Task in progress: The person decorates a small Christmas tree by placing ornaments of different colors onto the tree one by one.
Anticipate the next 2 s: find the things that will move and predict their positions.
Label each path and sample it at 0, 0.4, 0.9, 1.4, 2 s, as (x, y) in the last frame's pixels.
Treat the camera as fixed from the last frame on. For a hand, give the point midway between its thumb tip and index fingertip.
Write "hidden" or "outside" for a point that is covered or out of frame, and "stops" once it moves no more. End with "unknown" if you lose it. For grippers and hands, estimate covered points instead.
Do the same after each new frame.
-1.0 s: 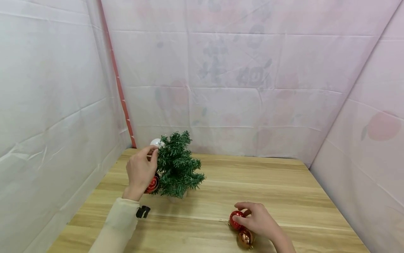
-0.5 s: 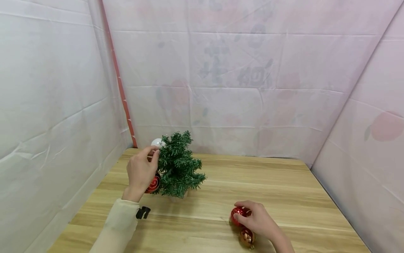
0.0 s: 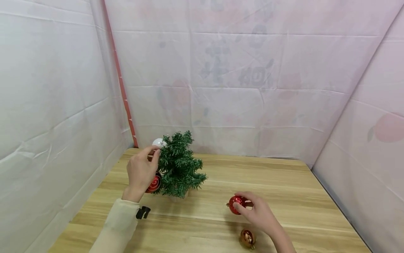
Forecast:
red dotted ball ornament: (237, 204) (232, 196) (229, 187) (225, 184) (219, 179)
left hand: (162, 150) (161, 150) (166, 151) (168, 153) (182, 160)
right hand: (237, 202) (234, 194) (231, 184) (227, 182) (222, 177)

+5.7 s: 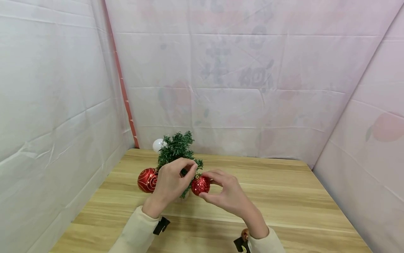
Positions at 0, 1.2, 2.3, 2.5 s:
red dotted ball ornament: (200, 186) (194, 186) (190, 185) (188, 185)
left hand: (200, 168) (197, 170) (193, 171) (190, 171)
right hand: (202, 187) (202, 173) (194, 173) (193, 172)

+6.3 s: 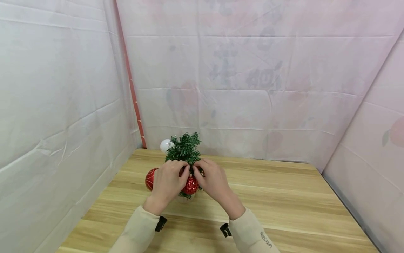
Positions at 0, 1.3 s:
right hand: (196, 169) (207, 169)

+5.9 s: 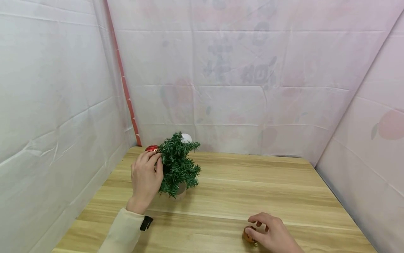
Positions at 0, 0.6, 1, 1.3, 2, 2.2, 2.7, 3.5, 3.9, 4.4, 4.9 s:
copper ball ornament: (251, 234) (250, 235) (250, 234) (250, 232) (249, 221) (249, 217) (242, 205) (226, 192) (218, 189) (211, 184) (207, 178)
right hand: (251, 229) (251, 234) (251, 237) (251, 234) (250, 224) (250, 220) (244, 206) (229, 194) (219, 190) (213, 184) (209, 179)

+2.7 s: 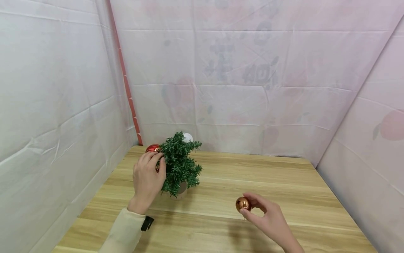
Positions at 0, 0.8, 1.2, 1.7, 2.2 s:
copper ball ornament: (243, 204) (227, 192) (219, 188) (213, 183) (208, 178)
right hand: (245, 206) (230, 193) (221, 189) (214, 183) (211, 179)

